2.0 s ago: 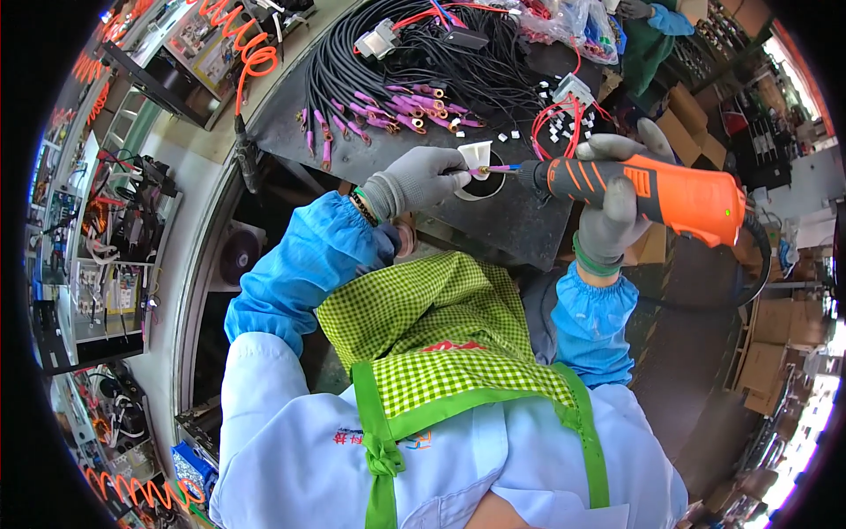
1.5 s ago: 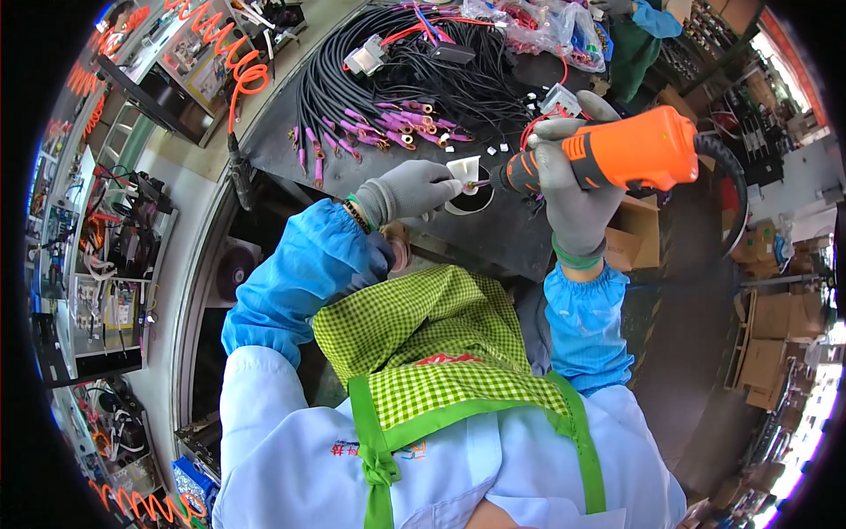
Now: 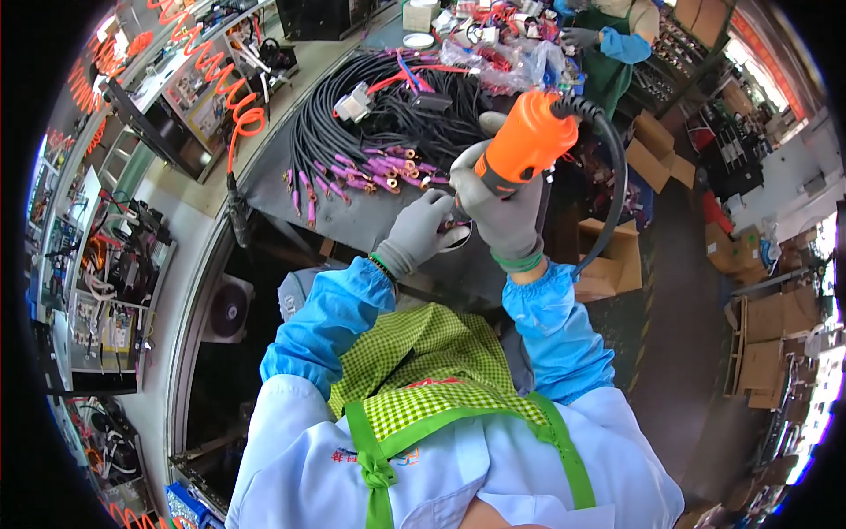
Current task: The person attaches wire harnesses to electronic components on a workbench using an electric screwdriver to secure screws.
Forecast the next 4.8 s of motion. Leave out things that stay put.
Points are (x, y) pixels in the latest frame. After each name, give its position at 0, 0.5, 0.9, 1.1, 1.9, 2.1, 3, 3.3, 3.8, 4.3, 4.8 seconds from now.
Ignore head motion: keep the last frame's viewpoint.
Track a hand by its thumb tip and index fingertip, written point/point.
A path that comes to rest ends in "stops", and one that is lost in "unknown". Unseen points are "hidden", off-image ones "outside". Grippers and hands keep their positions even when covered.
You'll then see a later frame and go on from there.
orange electric screwdriver: (520, 148) (538, 166) (526, 176) (514, 177) (707, 308) (710, 343) (654, 292) (530, 224) (530, 220) (540, 222) (533, 226)
white cylindrical component with bracket: (456, 231) (454, 226) (456, 228) (456, 229) (459, 232) (459, 232) (464, 234) (458, 239) (475, 226) (487, 233) (449, 232)
left hand: (466, 233)/(451, 211) (467, 236)/(455, 215) (462, 235)/(452, 213) (464, 234)/(455, 205) (466, 258)/(463, 206) (465, 246)/(469, 196) (471, 255)/(453, 199) (463, 260)/(458, 203) (464, 253)/(492, 202) (473, 251)/(506, 206) (453, 241)/(441, 199)
right hand: (461, 173)/(486, 118) (470, 187)/(500, 136) (458, 195)/(489, 147) (456, 196)/(483, 149) (664, 270)/(655, 188) (684, 382)/(730, 273) (638, 300)/(647, 244) (520, 242)/(510, 219) (524, 244)/(507, 224) (545, 241)/(532, 237) (538, 241)/(520, 241)

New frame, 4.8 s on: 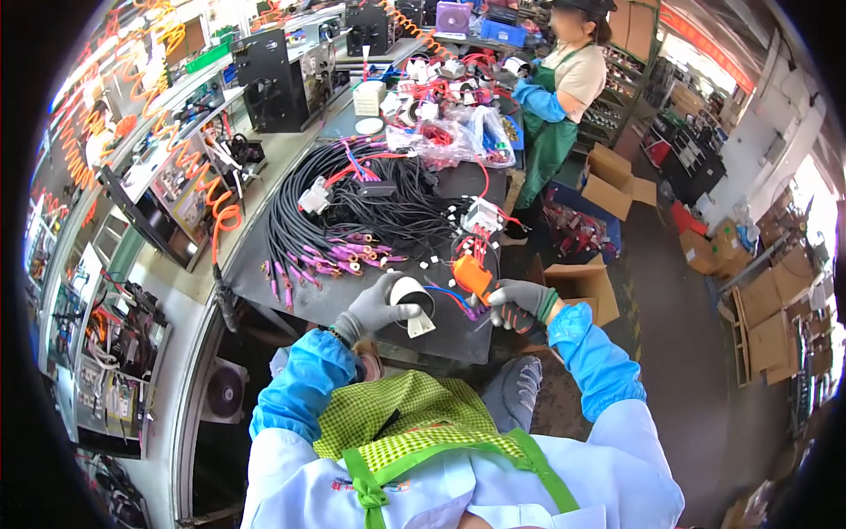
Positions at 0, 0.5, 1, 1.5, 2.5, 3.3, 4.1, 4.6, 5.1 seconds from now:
orange electric screwdriver: (486, 287) (513, 316) (503, 337) (497, 341) (517, 307) (515, 312) (490, 315) (483, 305) (496, 313)
white cylindrical component with bracket: (412, 304) (406, 283) (404, 281) (404, 281) (404, 281) (426, 267) (427, 283) (428, 284) (421, 282)
left hand: (416, 312)/(403, 275) (401, 268)/(397, 250) (452, 316)/(441, 289) (446, 279)/(451, 285) (456, 287)/(458, 291) (451, 295)/(441, 285) (434, 274)/(434, 275) (422, 277)/(436, 276) (435, 299)/(417, 266)
right hand: (492, 299)/(478, 302) (515, 325)/(491, 317) (508, 331)/(486, 319) (502, 337)/(481, 320) (519, 297)/(498, 287) (514, 305)/(500, 294) (486, 310)/(478, 298) (482, 302)/(475, 301) (495, 301)/(487, 302)

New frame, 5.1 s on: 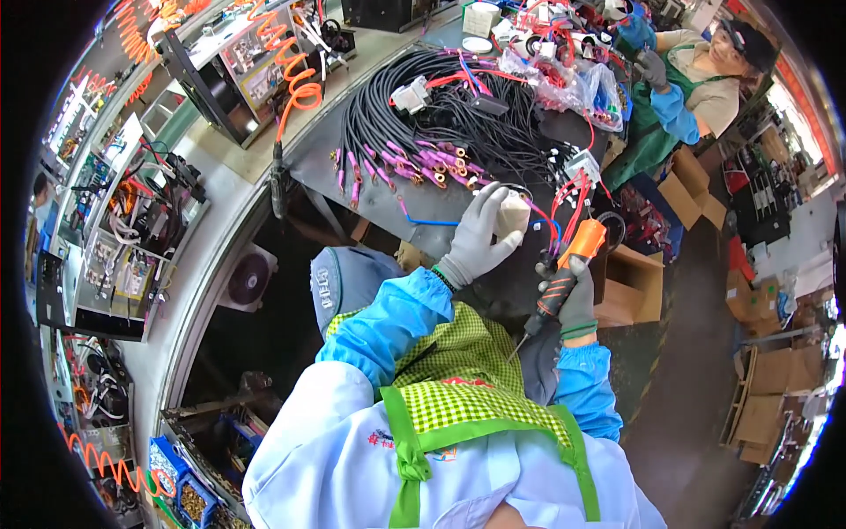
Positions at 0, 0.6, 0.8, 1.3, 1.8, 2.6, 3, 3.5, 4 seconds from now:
blue wire with purple terminal: (435, 222) (435, 222) (435, 222) (435, 222) (435, 222) (464, 190) (451, 200) (501, 215) (547, 230)
left hand: (519, 237)/(511, 196) (512, 235)/(486, 183) (526, 227)/(504, 184) (510, 237)/(520, 185) (416, 172)/(401, 163) (411, 187)/(423, 179) (402, 192)/(413, 177) (519, 225)/(511, 175) (502, 234)/(488, 182)

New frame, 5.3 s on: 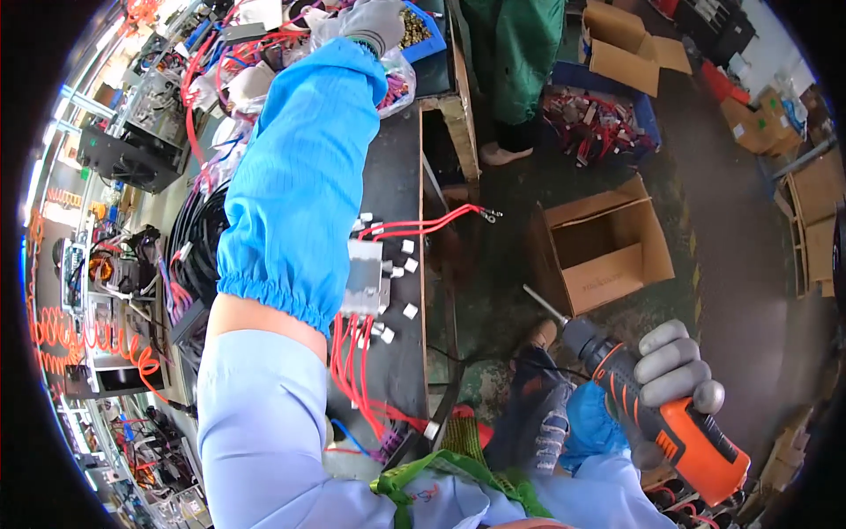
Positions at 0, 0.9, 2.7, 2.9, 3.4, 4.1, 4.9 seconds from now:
orange electric screwdriver: (661, 415) (705, 526) outside outside (654, 522) (667, 517) hidden
small brass screw: hidden hidden (428, 398) (451, 364) (487, 358) (497, 371) outside
left hand: (409, 17)/outside (553, 141)/(557, 127) (258, 121)/(264, 117) unknown

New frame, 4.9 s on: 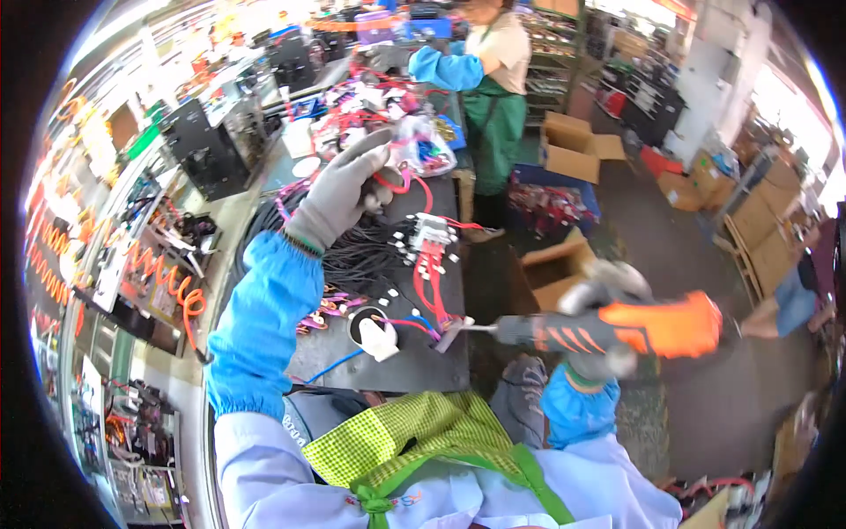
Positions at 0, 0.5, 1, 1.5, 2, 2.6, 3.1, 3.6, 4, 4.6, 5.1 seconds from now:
orange electric screwdriver: (619, 331) (551, 364) (528, 335) (562, 317) (464, 291) (434, 353) (392, 425) (414, 416) (475, 348) (535, 325) (542, 311)
short red wire with purple ring terminals: (391, 184) (360, 221) (331, 258) (307, 293) (360, 341) (366, 343) (370, 337) (369, 337) (358, 338) (362, 298) (353, 304)
small brass screw: (451, 327) (430, 341) (411, 354) (393, 366) (350, 329) hidden hidden hidden (354, 327) hidden hidden
left hand: (378, 147)/(393, 141) (448, 261)/(470, 257) (444, 334)/(484, 244) (311, 281)/(321, 285) (372, 304)/(376, 303) (383, 306)/(381, 307) (386, 300)/(382, 308) (389, 305)/(388, 309) (383, 302)/(373, 304) (372, 294)/(365, 294) (372, 284)/(365, 297)
right hand: (629, 355)/(607, 260) (511, 406)/(491, 350) (493, 377)/(474, 319) (559, 321)/(549, 250) (446, 291)/(446, 253) (396, 359)/(408, 294) (369, 423)/(366, 396) (386, 423)/(391, 377) (458, 362)/(489, 275) (468, 329)/(484, 287) (480, 324)/(523, 262)

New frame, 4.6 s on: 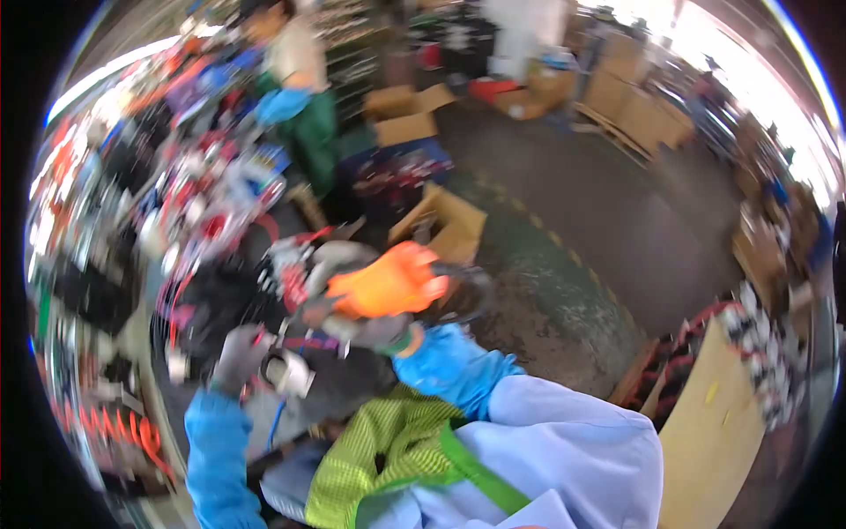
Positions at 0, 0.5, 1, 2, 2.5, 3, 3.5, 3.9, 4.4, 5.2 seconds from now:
orange electric screwdriver: (381, 288) (381, 273) (367, 245) (335, 258) (334, 260) (329, 253) (329, 252) (330, 239) (332, 235) (300, 300)
short red wire with purple ring terminals: (262, 346) (257, 356) (259, 355) (272, 381) (278, 414) (259, 359) (282, 326) (299, 304) (226, 335) (261, 371)
left hand: (267, 339)/(263, 342) (262, 330)/(263, 345) (267, 357)/(270, 354) (279, 336)/(279, 343) (269, 370)/(282, 378) (266, 311)/(261, 322) (300, 331)/(300, 320) (310, 322)/(306, 315) (239, 329)/(233, 311) (275, 380)/(261, 380)
right hand: (323, 323)/(317, 280) (330, 313)/(336, 240) (313, 280)/(321, 231) (315, 267)/(311, 239) (315, 265)/(313, 237) (310, 262)/(309, 235) (312, 255)/(310, 226) (310, 240)/(317, 205) (346, 215)/(319, 162) (307, 293)/(268, 226)

